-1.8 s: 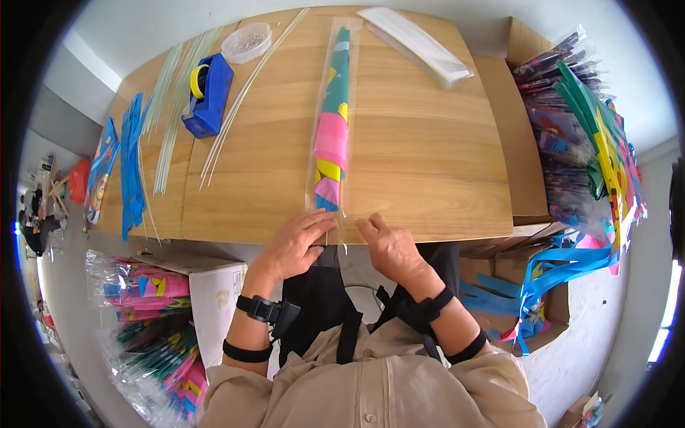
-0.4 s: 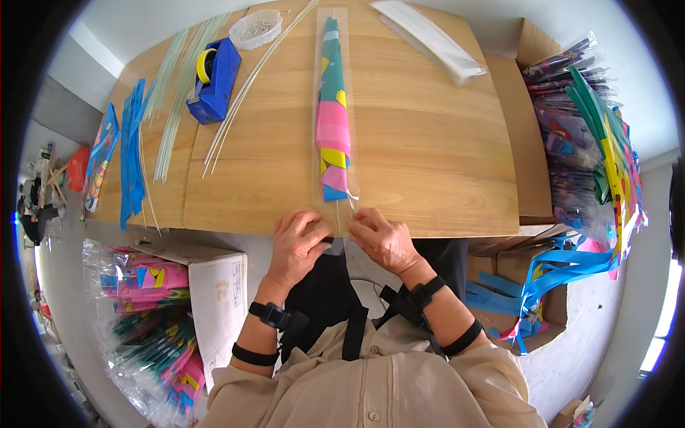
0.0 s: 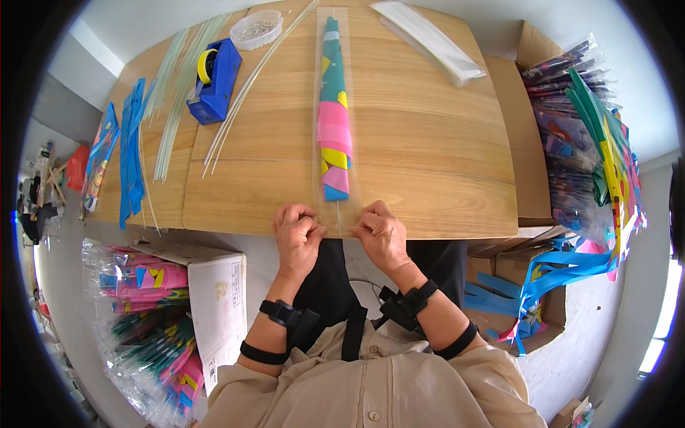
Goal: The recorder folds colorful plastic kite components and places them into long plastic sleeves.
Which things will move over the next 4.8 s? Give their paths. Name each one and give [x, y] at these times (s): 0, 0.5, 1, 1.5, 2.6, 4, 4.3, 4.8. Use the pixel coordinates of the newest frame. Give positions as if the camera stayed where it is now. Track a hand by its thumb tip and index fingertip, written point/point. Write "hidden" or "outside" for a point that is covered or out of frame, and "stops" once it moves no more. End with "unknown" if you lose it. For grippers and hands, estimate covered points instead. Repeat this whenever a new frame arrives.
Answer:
rolled kite in clear plastic sleeve: [334, 121] [333, 121] [334, 118] [334, 118] [237, 106] [171, 113] stops
Pikachu kite with blue tails: hidden hidden hidden hidden hidden [628, 140] [579, 154] [438, 182]
left hand: [323, 231]/[317, 231] [322, 230]/[314, 234] [325, 238]/[312, 215] [327, 243]/[310, 203] [241, 211]/[241, 207] [314, 223]/[315, 220] [376, 181]/[391, 166] [356, 193]/[361, 185]
right hand: [355, 230]/[362, 229] [354, 229]/[362, 225] [363, 241]/[356, 216] [357, 246]/[367, 211] [398, 220]/[396, 229] [622, 187]/[623, 187] [566, 215]/[571, 216] [512, 253]/[516, 236]

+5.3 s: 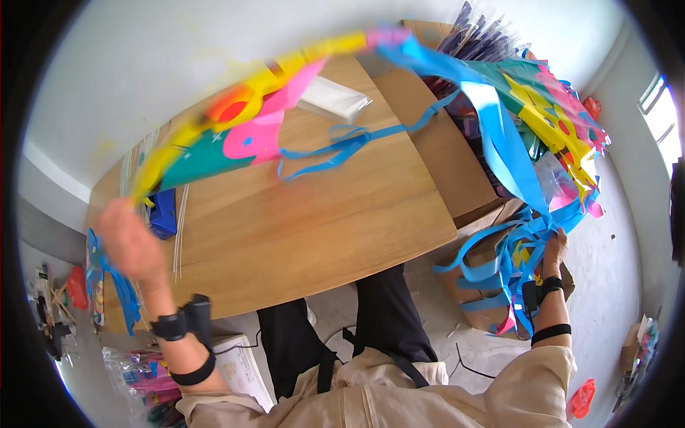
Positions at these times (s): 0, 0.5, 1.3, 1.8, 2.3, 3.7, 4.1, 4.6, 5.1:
Pikachu kite with blue tails: [242, 116] [304, 201] [294, 205] [298, 201] [312, 199] [302, 195] [309, 194] [308, 196] [303, 200]
left hand: [136, 208]/[133, 199] [269, 267]/[272, 256] [245, 296]/[227, 273] [242, 273]/[229, 256] [410, 210]/[408, 194] [390, 213]/[383, 193] [379, 224]/[367, 219] [374, 225]/[365, 219] [323, 235]/[314, 233]
right hand: [557, 233]/[558, 229] [494, 244]/[494, 240] [350, 268]/[345, 237] [367, 261]/[375, 227] [370, 261]/[373, 232] [362, 261]/[369, 227] [365, 262]/[373, 230] [383, 240]/[398, 207] [372, 241]/[390, 204]

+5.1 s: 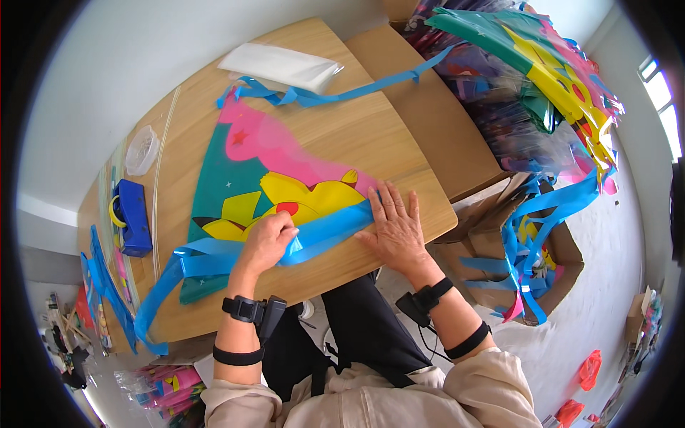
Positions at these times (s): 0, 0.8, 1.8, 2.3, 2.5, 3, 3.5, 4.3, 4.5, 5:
Pikachu kite with blue tails: [271, 197] [267, 195] [267, 198] [266, 197] [269, 196] [268, 197] [266, 196] [249, 200] [263, 195] [264, 196]
left hand: [298, 235]/[288, 233] [245, 257]/[236, 252] [246, 264]/[236, 265] [243, 264]/[232, 265] [244, 264]/[233, 265] [246, 263]/[236, 263] [234, 288]/[224, 281] [266, 258]/[264, 235] [226, 280]/[212, 265] [269, 283]/[243, 258]
right hand: [356, 235]/[374, 189] [362, 232]/[380, 186] [476, 258]/[485, 249] [470, 203]/[439, 201] [475, 230]/[430, 230] [335, 279]/[331, 260] [265, 303]/[256, 261] [256, 303]/[253, 266] [258, 305]/[253, 266] [268, 283]/[267, 255]

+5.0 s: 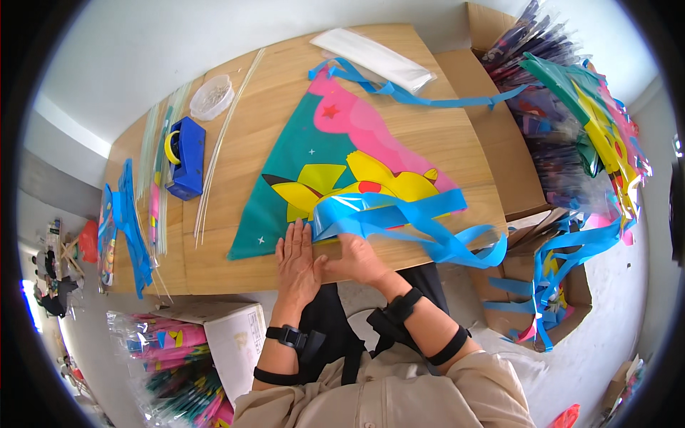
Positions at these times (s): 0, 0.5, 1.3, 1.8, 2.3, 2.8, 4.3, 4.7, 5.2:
right hand: [327, 254]/[331, 227] [518, 183]/[520, 193] [437, 240]/[444, 235] [437, 242]/[445, 238] [445, 214]/[461, 209] [456, 218]/[469, 211] [453, 216]/[452, 207] [447, 200]/[447, 191] [454, 205]/[442, 190]

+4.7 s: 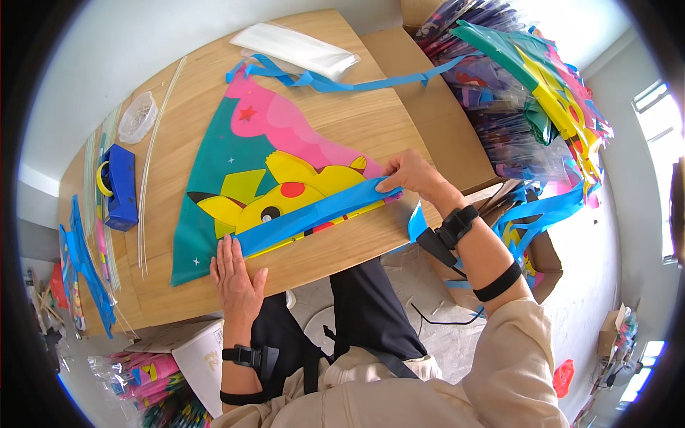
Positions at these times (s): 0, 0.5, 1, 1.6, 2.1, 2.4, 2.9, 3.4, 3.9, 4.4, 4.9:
right hand: [383, 189]/[383, 179] [392, 194]/[376, 180] [383, 187]/[392, 180] [380, 192]/[393, 181] [372, 257]/[372, 237] [374, 220]/[369, 209] [380, 193]/[377, 185] [357, 220]/[357, 197] [365, 209]/[356, 194] [375, 176]/[377, 173] [384, 170]/[390, 164]

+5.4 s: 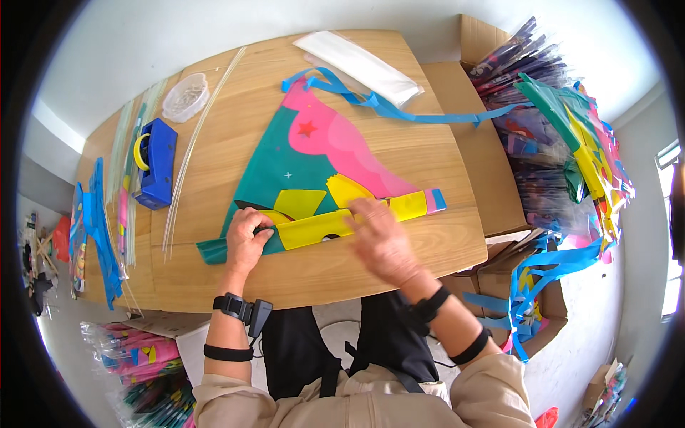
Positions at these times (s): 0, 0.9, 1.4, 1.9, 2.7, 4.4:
thin white kite rod: hidden hidden [351, 217] [335, 223] [328, 226] [315, 231]
left hand: [271, 233]/[269, 225] [181, 217]/[178, 211] [232, 246]/[235, 243] [223, 245]/[225, 241] [203, 238]/[203, 232] [166, 216]/[163, 216]
right hand: [360, 241]/[357, 218] [321, 265]/[316, 231] [318, 264]/[316, 230] [327, 264]/[335, 220] [330, 259]/[334, 225] [325, 262]/[327, 229]

